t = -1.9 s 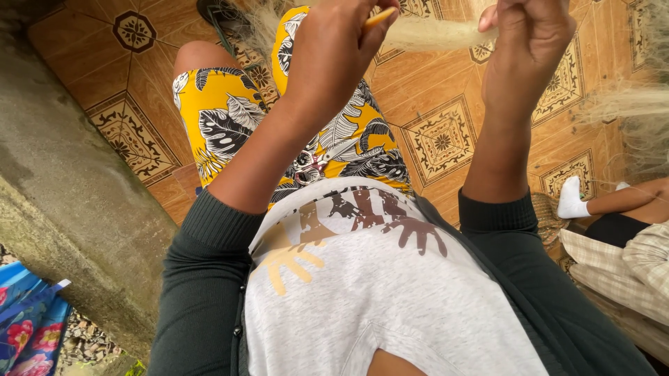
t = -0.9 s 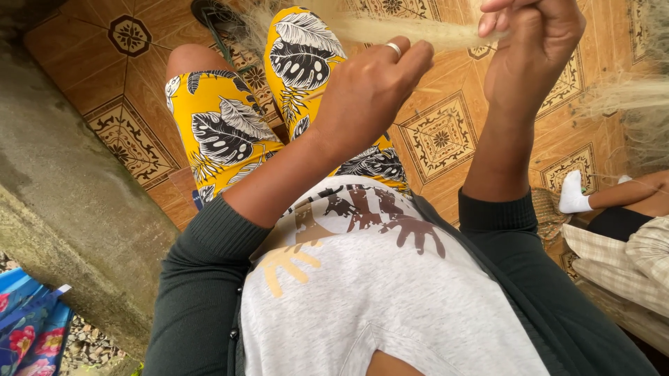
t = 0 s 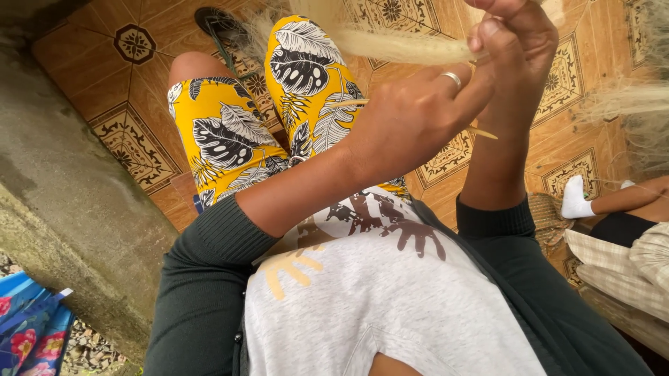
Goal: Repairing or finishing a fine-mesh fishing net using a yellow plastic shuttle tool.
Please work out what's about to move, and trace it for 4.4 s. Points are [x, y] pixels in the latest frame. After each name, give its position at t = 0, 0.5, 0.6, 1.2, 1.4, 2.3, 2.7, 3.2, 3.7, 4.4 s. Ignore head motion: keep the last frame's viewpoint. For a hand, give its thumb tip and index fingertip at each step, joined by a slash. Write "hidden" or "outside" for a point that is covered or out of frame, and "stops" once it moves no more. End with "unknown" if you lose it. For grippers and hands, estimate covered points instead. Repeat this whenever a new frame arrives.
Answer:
yellow plastic netting shuttle: [413, 113] [409, 120] [409, 120] [406, 122] [401, 121] [363, 22] [416, 27] [424, 30] [432, 38] [461, 44]
cream fine-mesh fishing net: [423, 49] [422, 50] [422, 50] [422, 48] [422, 47] [412, 53] [419, 55] [424, 59] [428, 61] [492, 3]
left hand: [443, 83]/[479, 70] [442, 96]/[455, 103] [443, 98]/[457, 100] [442, 98]/[448, 110] [458, 102]/[455, 98] [360, 38]/[385, 5] [396, 27]/[410, 23] [407, 32]/[398, 31] [420, 36]/[406, 42] [470, 69]/[482, 49]
right hand: [486, 25]/[477, 13] [481, 20]/[472, 14] [475, 24]/[468, 15] [461, 25]/[461, 19] [466, 14]/[469, 18] [440, 17]/[446, 21] [440, 23]/[444, 28] [441, 31]/[447, 35] [445, 37]/[452, 38] [445, 31]/[453, 38]

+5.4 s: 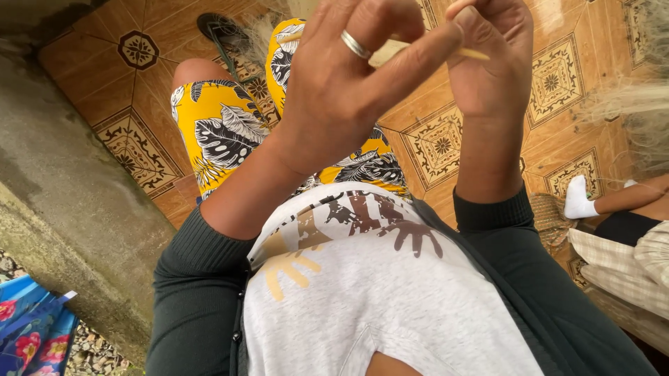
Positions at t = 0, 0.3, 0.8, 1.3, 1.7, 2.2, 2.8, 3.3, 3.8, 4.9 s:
yellow plastic netting shuttle: [460, 51] [349, 47] [354, 55] [414, 49] [415, 60] [420, 104] [402, 128] [358, 93] [363, 117] [365, 101]
cream fine-mesh fishing net: [393, 52] [423, 57] [407, 60] [417, 59] [318, 3] [380, 43] [388, 46] [392, 50] [380, 51] [397, 58]
left hand: [420, 41]/[450, 27] [395, 22]/[414, 24] [392, 35]/[391, 36] [403, 46]/[407, 44] [416, 62]/[411, 44] [452, 102]/[461, 105] [402, 136]/[415, 108] [378, 93]/[371, 61] [360, 96]/[391, 84] [370, 85]/[379, 97]
right hand: [462, 14]/[460, 12] [462, 12]/[464, 3] [444, 17]/[448, 13] [431, 22]/[429, 19] [425, 22]/[423, 23] [423, 20]/[426, 22] [418, 13]/[423, 12] [415, 19]/[415, 19] [402, 37]/[404, 39] [411, 39]/[415, 30]

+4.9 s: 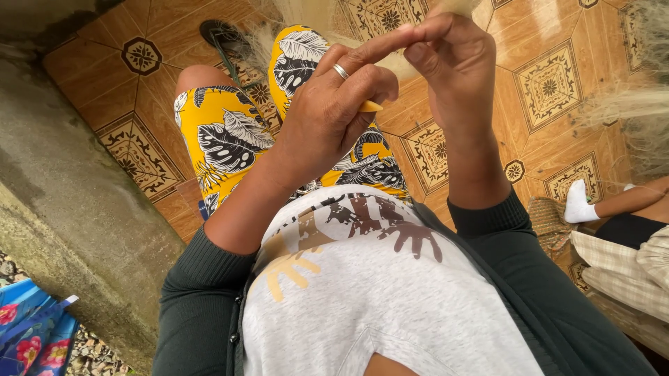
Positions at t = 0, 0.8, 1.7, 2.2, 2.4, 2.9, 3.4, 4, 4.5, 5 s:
yellow plastic netting shuttle: [367, 107] [371, 113] [398, 147] [382, 150] [362, 122] [330, 51] [337, 49] [325, 83] [340, 33] [297, 39]
cream fine-mesh fishing net: [397, 65] [399, 72] [377, 70] [376, 69] [391, 74] [391, 70] [394, 64] [394, 61] [390, 81] [406, 58]
left hand: [372, 91]/[381, 103] [376, 110]/[384, 122] [401, 133]/[406, 138] [382, 140]/[398, 135] [372, 119]/[384, 122] [355, 59]/[366, 75] [359, 55]/[368, 71] [349, 77]/[365, 77] [375, 47]/[366, 29] [326, 33]/[327, 45]
right hand: [411, 47]/[414, 38] [414, 57]/[416, 46] [422, 70]/[431, 56] [428, 67]/[428, 68] [425, 70]/[427, 68] [414, 91]/[416, 94] [413, 84]/[415, 86] [423, 45]/[421, 45] [417, 83]/[414, 75] [449, 33]/[455, 49]

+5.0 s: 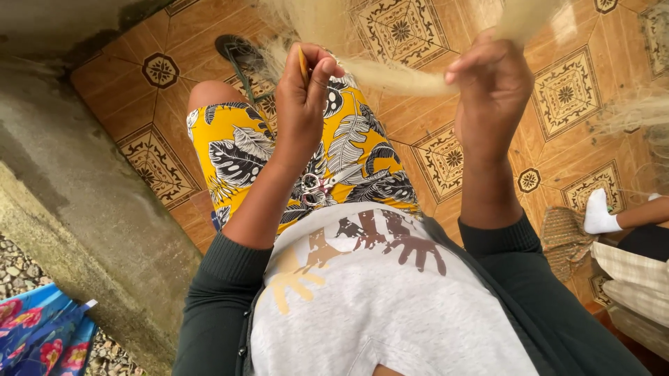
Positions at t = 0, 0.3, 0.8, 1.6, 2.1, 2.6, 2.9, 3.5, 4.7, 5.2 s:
yellow plastic netting shuttle: [303, 65] [307, 68] [309, 69] [353, 139] [356, 137] [371, 152] [356, 152] [369, 87] [407, 100] [465, 185]
cream fine-mesh fishing net: [410, 81] [411, 79] [407, 82] [408, 78] [411, 77] [407, 80] [408, 79] [403, 85] [468, 60] [403, 88]
left hand: [331, 59]/[333, 69] [333, 61]/[335, 73] [332, 61]/[334, 69] [378, 135]/[376, 137] [377, 128]/[376, 133] [389, 144]/[389, 144] [375, 140]/[394, 121] [365, 94]/[378, 54] [428, 108]/[436, 95] [481, 243]/[489, 250]
right hand: [453, 56]/[459, 72] [455, 52]/[454, 71] [447, 55]/[429, 71] [450, 61]/[436, 48] [450, 65]/[454, 47] [443, 72]/[447, 60] [444, 69]/[452, 68] [430, 81]/[436, 83] [417, 103]/[429, 97] [441, 79]/[445, 78]

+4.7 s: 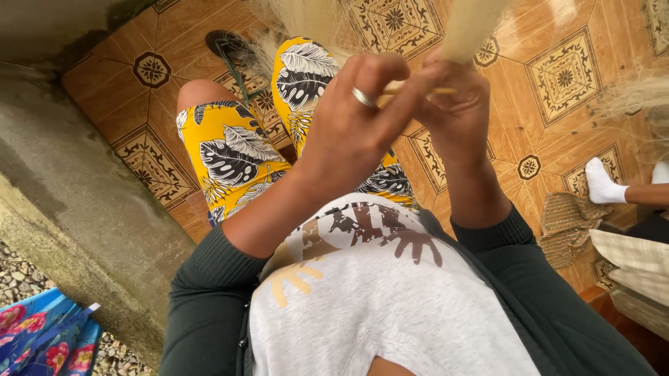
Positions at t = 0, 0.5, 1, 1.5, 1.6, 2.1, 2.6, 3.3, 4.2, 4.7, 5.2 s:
yellow plastic netting shuttle: [395, 91] [453, 178] [373, 76] [344, 103] [383, 95] [400, 122] [417, 205] [355, 169] [331, 182] [321, 173] [332, 196]
cream fine-mesh fishing net: [458, 47] [391, 78] [391, 87] [397, 94] [400, 96] [373, 74] [373, 78] [365, 81] [368, 77] [365, 85] [370, 86]
left hand: [417, 99]/[425, 85] [471, 238]/[479, 245] [357, 76]/[371, 65] [376, 90]/[379, 83] [384, 98]/[386, 81] [431, 136]/[441, 129] [407, 218]/[423, 201] [374, 167]/[369, 134] [346, 168]/[353, 157] [331, 161]/[338, 154] [336, 182]/[349, 176]
right hand: [406, 93]/[418, 87] [430, 68]/[434, 67] [426, 71]/[428, 67] [416, 77]/[417, 74] [414, 79]/[414, 77] [405, 83]/[407, 81] [398, 72]/[400, 72] [396, 86]/[385, 81] [393, 93]/[390, 84] [377, 120]/[375, 114] [384, 111]/[384, 106]

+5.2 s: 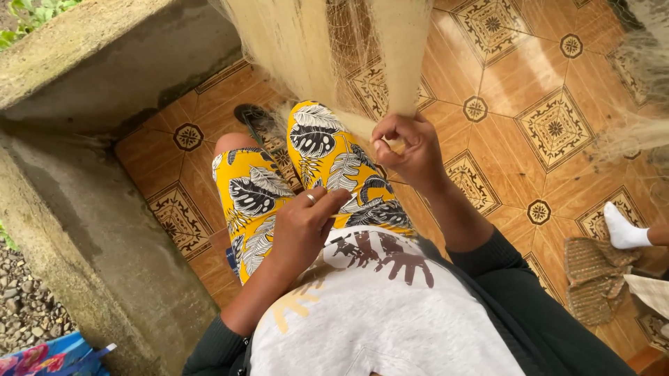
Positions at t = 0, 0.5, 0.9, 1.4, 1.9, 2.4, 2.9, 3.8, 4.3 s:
yellow plastic netting shuttle: [334, 215] [343, 230] [336, 224] [331, 219] [301, 197] [330, 119] [300, 142] [298, 141] [296, 130]
cream fine-mesh fishing net: [362, 127] [358, 136] [351, 138] [347, 133] [359, 146] [366, 155] [364, 150] [373, 142] [362, 144]
left hand: [338, 204]/[348, 197] [348, 217]/[355, 209] [343, 212]/[349, 203] [335, 209]/[342, 200] [313, 179]/[318, 160] [362, 128]/[341, 99] [324, 139]/[321, 145] [323, 137]/[320, 144] [317, 128]/[320, 122]
right hand: [375, 146]/[374, 142] [375, 153]/[374, 149] [364, 147]/[363, 144] [358, 145]/[354, 143] [386, 141]/[379, 126] [391, 146]/[386, 136] [396, 130]/[392, 129] [405, 119]/[390, 119] [390, 138]/[390, 138]

